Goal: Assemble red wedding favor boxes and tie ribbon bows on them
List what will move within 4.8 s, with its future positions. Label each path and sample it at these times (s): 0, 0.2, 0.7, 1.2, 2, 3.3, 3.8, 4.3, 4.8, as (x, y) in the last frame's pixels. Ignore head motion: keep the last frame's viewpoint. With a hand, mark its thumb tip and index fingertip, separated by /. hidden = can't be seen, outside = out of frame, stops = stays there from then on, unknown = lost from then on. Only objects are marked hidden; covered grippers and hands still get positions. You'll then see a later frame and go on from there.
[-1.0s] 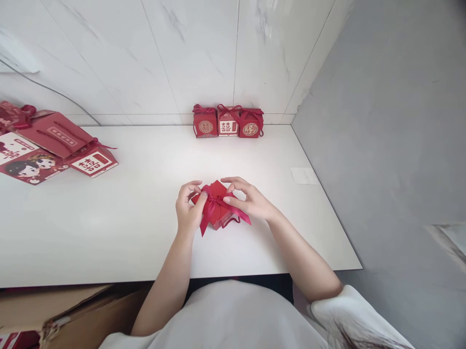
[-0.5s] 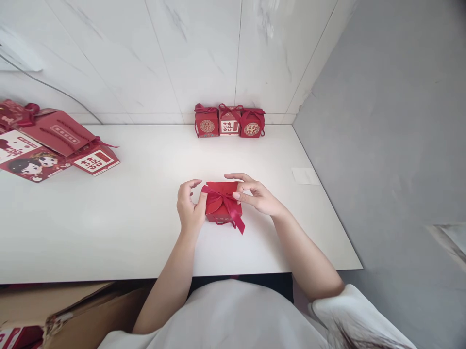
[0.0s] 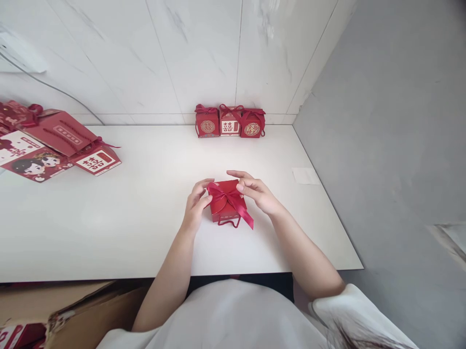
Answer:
red favor box with gold round emblem and ribbon bow: (226, 202) (225, 202) (230, 205) (229, 205) (227, 205) (232, 178) (232, 175) (227, 200) (225, 201)
left hand: (213, 191)/(216, 185) (224, 191)/(223, 191) (228, 201)/(227, 202) (225, 202)/(226, 195) (208, 204)/(205, 218) (221, 206)/(222, 213) (206, 170)/(206, 166) (215, 194)/(220, 190) (215, 182)/(215, 198)
right hand: (237, 185)/(239, 198) (237, 184)/(233, 198) (233, 176)/(233, 194) (238, 172)/(238, 193) (255, 225)/(240, 177) (243, 195)/(247, 161) (241, 197)/(246, 162) (251, 194)/(240, 182) (242, 192)/(242, 200)

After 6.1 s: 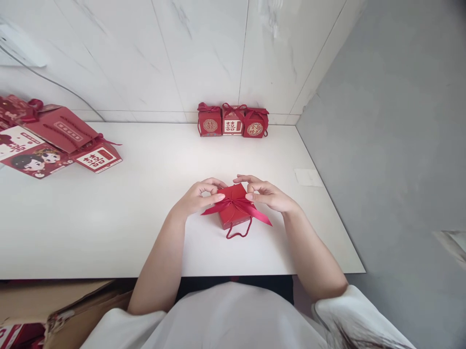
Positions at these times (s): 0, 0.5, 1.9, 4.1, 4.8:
red favor box with gold round emblem and ribbon bow: (234, 207) (235, 207) (243, 170) (210, 171) (218, 171)
left hand: (227, 195)/(214, 204) (238, 202)/(213, 200) (225, 184)/(223, 189) (215, 182)/(188, 159) (222, 185)/(197, 164)
right hand: (246, 195)/(255, 203) (245, 175)/(245, 195) (247, 185)/(257, 155) (249, 185)/(250, 168) (236, 195)/(228, 185)

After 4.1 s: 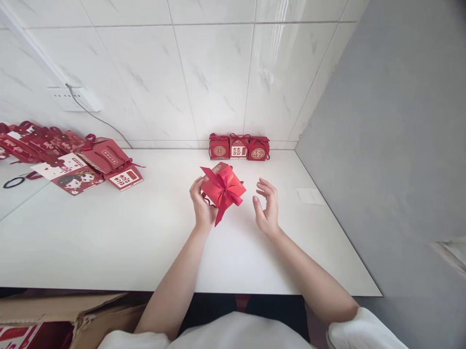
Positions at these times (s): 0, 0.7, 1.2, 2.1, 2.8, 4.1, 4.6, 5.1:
red favor box with gold round emblem and ribbon bow: (223, 187) (230, 188) (228, 191) (236, 193) (237, 193) (238, 181) (236, 183) (234, 175)
left hand: (226, 198)/(205, 178) (233, 201)/(212, 181) (214, 187)/(225, 188) (224, 194)/(226, 183) (225, 194)/(227, 182) (228, 193)/(225, 176) (228, 194)/(223, 177) (224, 184)/(222, 172)
right hand: (257, 200)/(257, 184) (246, 209)/(238, 199) (251, 198)/(254, 179) (247, 194)/(241, 182) (246, 195)/(242, 182) (248, 192)/(245, 175) (247, 195)/(245, 182) (248, 184)/(245, 175)

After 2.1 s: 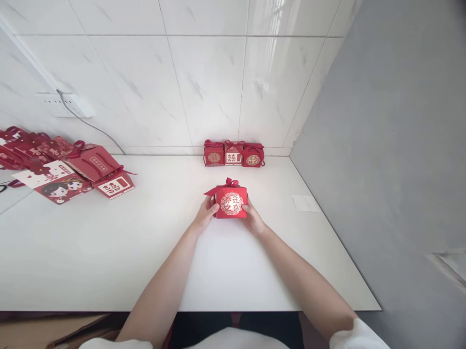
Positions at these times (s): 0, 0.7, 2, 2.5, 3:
red favor box with gold round emblem and ribbon bow: (231, 202) (232, 202) (232, 190) (231, 191) (229, 183)
left hand: (218, 204)/(220, 191) (219, 204)/(221, 190) (222, 203)/(220, 185) (222, 204)/(217, 185) (218, 193)/(217, 180)
right hand: (242, 204)/(235, 191) (241, 204)/(237, 190) (242, 202)/(239, 184) (242, 205)/(240, 190) (242, 193)/(240, 183)

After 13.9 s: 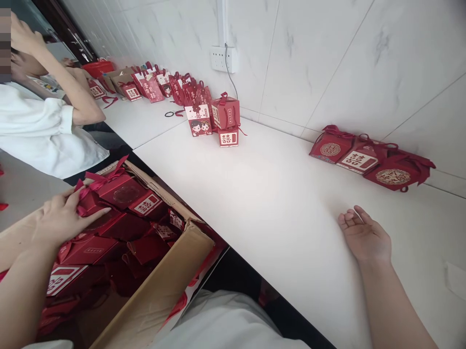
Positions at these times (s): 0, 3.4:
red favor box with gold round emblem and ribbon bow: (91, 208) (85, 220)
left hand: (110, 200)/(97, 186) (156, 240)/(155, 252)

